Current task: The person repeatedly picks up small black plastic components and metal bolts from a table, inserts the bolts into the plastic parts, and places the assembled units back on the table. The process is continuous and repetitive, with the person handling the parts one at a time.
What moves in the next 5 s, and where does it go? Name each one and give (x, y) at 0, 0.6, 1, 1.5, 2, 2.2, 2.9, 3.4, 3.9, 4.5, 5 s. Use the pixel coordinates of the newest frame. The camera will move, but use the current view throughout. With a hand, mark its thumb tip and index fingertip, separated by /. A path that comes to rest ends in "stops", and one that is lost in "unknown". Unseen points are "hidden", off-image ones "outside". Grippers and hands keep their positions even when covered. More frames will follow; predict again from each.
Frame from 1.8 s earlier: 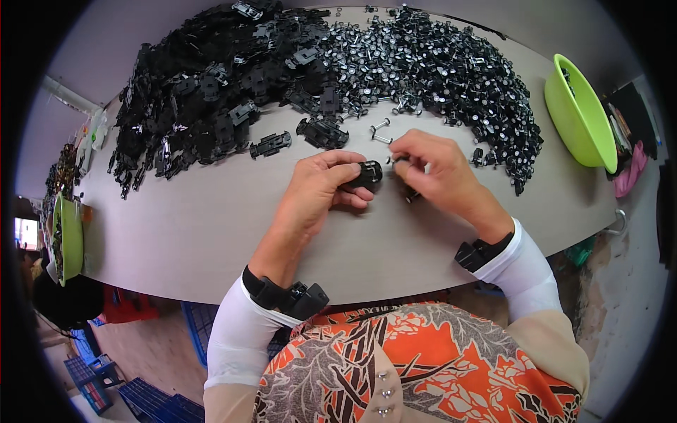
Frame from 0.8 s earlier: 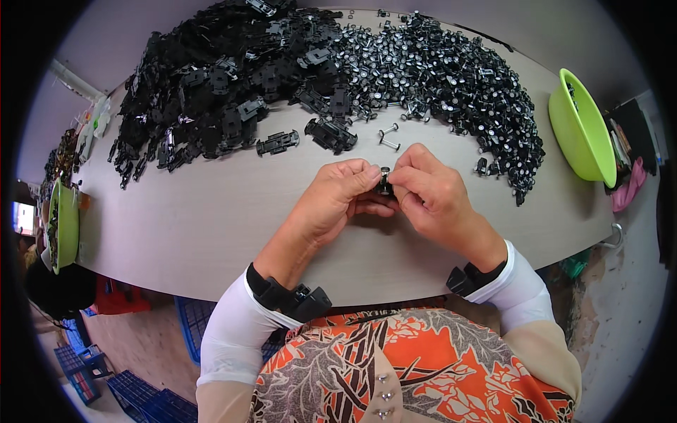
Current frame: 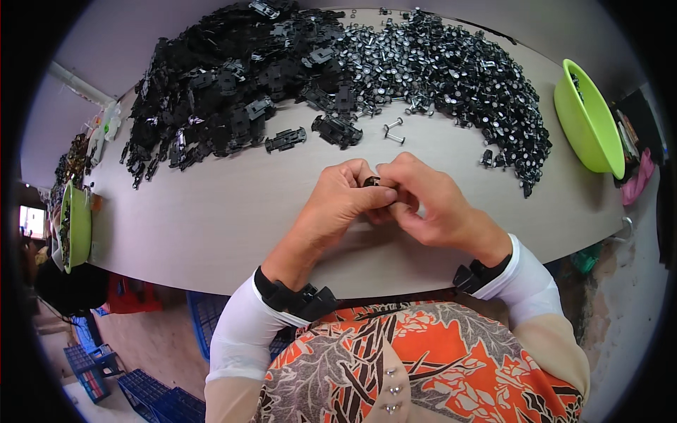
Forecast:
black plastic toy car chassis: (377, 190) (235, 310) hidden hidden hidden hidden hidden hidden hidden hidden hidden
black plastic toy car chassis: (286, 140) (286, 140) (284, 139) (318, 159) (373, 166) (378, 172) (384, 179) (376, 182) (381, 177) (383, 184) (274, 290)
small black motor with wheels: (420, 190) (420, 190) (420, 190) (420, 190) (420, 190) (420, 190) (420, 190) (418, 175) (390, 177) (387, 182) (261, 282)
metal axle with two wheels: (395, 137) (395, 137) (392, 137) (406, 152) (388, 160) (386, 168) (394, 178) (391, 181) hidden hidden (289, 296)
left hand: (389, 189)/(375, 189) (240, 317)/(225, 309) (279, 144)/(275, 135) (321, 167)/(317, 150) (374, 161)/(371, 159) (376, 162)/(376, 163) (379, 165)/(378, 171) (361, 143)/(384, 168) (373, 158)/(389, 170) (381, 168)/(383, 186) (275, 295)/(259, 285)
right hand: (401, 198)/(385, 178) (418, 195)/(417, 177) (407, 142)/(405, 139) (405, 160)/(404, 147) (401, 174)/(395, 148) (398, 184)/(388, 159) (399, 186)/(400, 163) (421, 175)/(413, 168) (405, 183)/(401, 178) (406, 189)/(398, 185) (404, 155)/(399, 142)

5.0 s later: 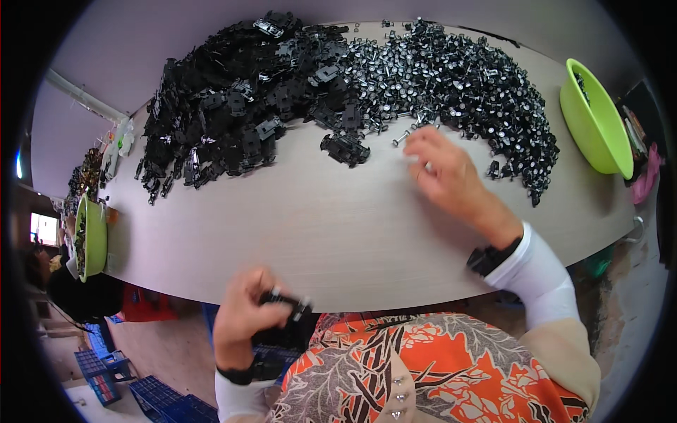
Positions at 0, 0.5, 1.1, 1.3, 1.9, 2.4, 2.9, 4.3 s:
black plastic toy car chassis: (346, 148) (346, 148) (363, 169) (378, 184) (394, 199) (387, 200) (396, 197) (393, 204)
small black motor with wheels: hidden hidden hidden hidden hidden hidden (434, 180) (399, 202)
metal axle with two wheels: (401, 139) (407, 149) (414, 162) (408, 169) (408, 192) (402, 197) (410, 195) hidden
left hand: (287, 309)/(271, 300) (310, 192)/(311, 176) (368, 169)/(361, 159) (385, 174)/(380, 171) (396, 183)/(395, 191) (395, 186)/(394, 194) (378, 157)/(403, 184) (390, 190)/(394, 204)
right hand: (412, 169)/(407, 157) (409, 153)/(408, 151) (417, 172)/(416, 160) (416, 184)/(409, 159) (413, 205)/(403, 173) (470, 183)/(470, 163) (441, 181)/(434, 168) (413, 211)/(410, 210)

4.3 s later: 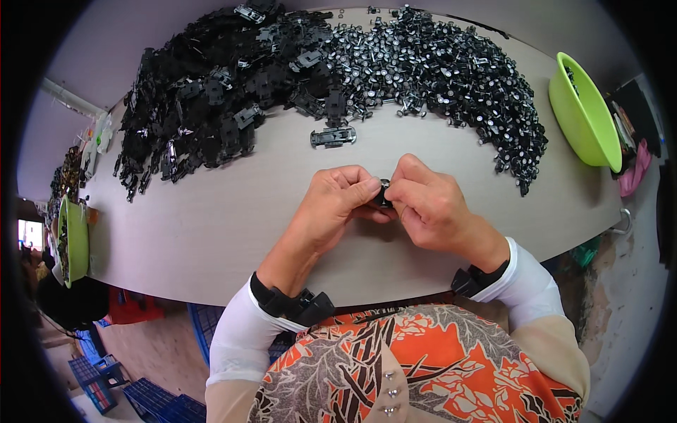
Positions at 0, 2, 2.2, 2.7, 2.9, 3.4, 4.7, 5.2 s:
black plastic toy car chassis: (333, 137) (346, 162) (352, 165) (347, 158) (349, 158) (357, 171) (376, 183) (385, 197)
metal axle with two wheels: hidden (402, 175) (398, 179) (376, 243) (383, 230) (400, 195) (392, 181) (397, 199)
metal axle with two wheels: hidden (400, 142) (395, 145) (386, 151) stops
left hand: (375, 179)/(380, 193) (346, 168)/(347, 155) (356, 165)/(354, 158) (344, 155)/(349, 150) (347, 153)/(348, 149) (362, 168)/(357, 166) (380, 181)/(377, 178) (389, 191)/(388, 192)
right hand: (399, 200)/(396, 199) (406, 179)/(405, 160) (404, 182)/(401, 163) (399, 227)/(390, 216) (385, 269)/(380, 261) (409, 207)/(400, 191) (399, 195)/(389, 172) (397, 205)/(387, 183)

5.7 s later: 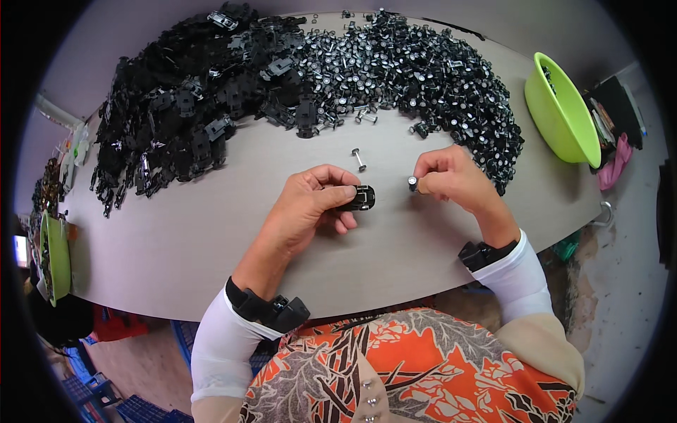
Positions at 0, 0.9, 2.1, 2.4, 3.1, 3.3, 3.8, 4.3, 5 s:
black plastic toy car chassis: (352, 198) (355, 197) (338, 227) (237, 336) hidden hidden hidden hidden hidden
black plastic toy car chassis: (306, 116) (306, 116) (306, 116) (306, 116) (320, 144) (324, 152) (334, 172) (352, 182) (357, 193)
small black motor with wheels: (415, 184) (365, 196) (328, 219) (225, 331) hidden hidden hidden hidden hidden
metal axle with two wheels: (365, 198) hidden hidden (252, 337) hidden hidden hidden hidden hidden
metal axle with two wheels: (359, 160) (359, 160) (359, 160) (359, 160) (359, 167) (359, 169) (360, 174) (363, 179) (373, 192)
left hand: (354, 189)/(356, 186) (344, 175)/(362, 188) (344, 228)/(328, 224) (242, 341)/(225, 336) (307, 114)/(291, 110) (305, 116)/(290, 97) (326, 174)/(327, 155) (347, 177)/(352, 176) (348, 171)/(356, 181)
right hand: (417, 183)/(419, 186) (383, 199)/(376, 195) (364, 236)/(342, 216) (431, 137)/(424, 124) (367, 172)/(364, 165) (369, 175)/(367, 166) (363, 184)/(360, 163) (367, 190)/(363, 170) (392, 179)/(393, 156)

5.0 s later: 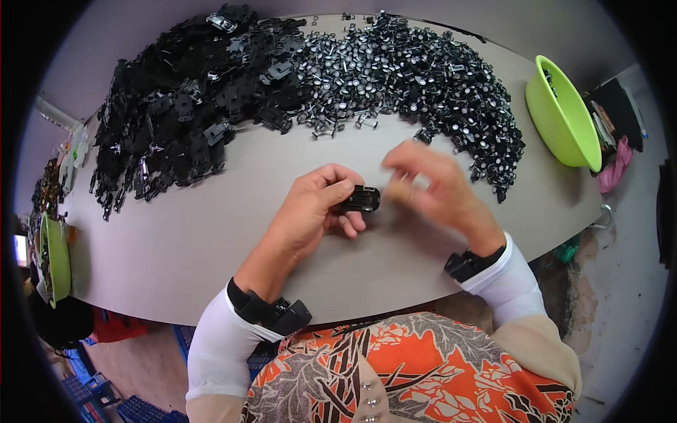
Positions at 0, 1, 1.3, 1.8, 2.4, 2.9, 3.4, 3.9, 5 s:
black plastic toy car chassis: (357, 199) (359, 198) (363, 188) (362, 205) (329, 221) (228, 342) hidden hidden hidden
black plastic toy car chassis: (274, 119) (274, 119) (274, 119) (274, 119) (274, 119) (274, 119) (272, 120) (298, 152) (350, 191)
small black motor with wheels: hidden (365, 197) (370, 187) (365, 206) (314, 216) hidden hidden hidden hidden
metal axle with two wheels: (372, 199) hidden hidden hidden (346, 225) hidden hidden hidden hidden
metal axle with two wheels: hidden (366, 124) (366, 124) (366, 124) (366, 124) (367, 123) (382, 168) (381, 180) (364, 190)
left hand: (348, 177)/(356, 187) (353, 179)/(371, 181) (351, 178)/(362, 181) (360, 184)/(361, 203) (334, 226)/(308, 214) (233, 355)/(216, 342) (262, 130)/(275, 112) (293, 162)/(288, 147) (347, 173)/(352, 180)
right hand: (392, 185)/(393, 162) (389, 200)/(380, 196) (391, 191)/(381, 188) (384, 209)/(378, 210) (382, 198)/(371, 178) (378, 126)/(375, 120) (388, 173)/(387, 162) (387, 183)/(383, 173) (372, 201)/(362, 177)

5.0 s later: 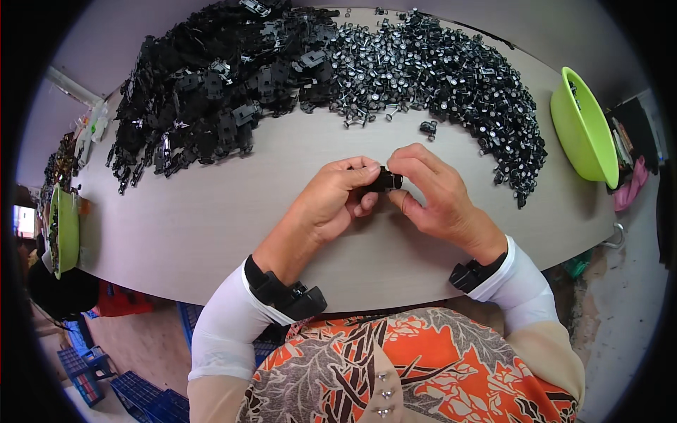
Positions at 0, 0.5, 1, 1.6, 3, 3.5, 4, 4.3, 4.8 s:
black plastic toy car chassis: (379, 181) (376, 184) (373, 181) (377, 182) (238, 329) hidden hidden hidden hidden
black plastic toy car chassis: hidden hidden hidden hidden hidden hidden (312, 114) (327, 148) (350, 168)
small black motor with wheels: (428, 129) (428, 129) (428, 129) (383, 179) (228, 326) hidden hidden hidden hidden
small black motor with wheels: hidden hidden hidden hidden (450, 108) (417, 162) (417, 164) hidden hidden
metal axle with two wheels: hidden hidden hidden hidden hidden hidden (396, 118) (401, 151) (403, 146)
left hand: (376, 163)/(380, 171) (378, 168)/(379, 171) (370, 159)/(377, 166) (368, 155)/(389, 172) (246, 332)/(228, 325) (295, 138)/(296, 128) (323, 126)/(310, 105) (332, 137)/(331, 129) (350, 161)/(359, 156)
right hand: (398, 193)/(392, 168) (410, 154)/(411, 136) (446, 174)/(435, 171) (400, 186)/(394, 183) (455, 112)/(453, 104) (425, 155)/(422, 150) (415, 135)/(402, 119) (415, 156)/(405, 142) (407, 153)/(404, 140)

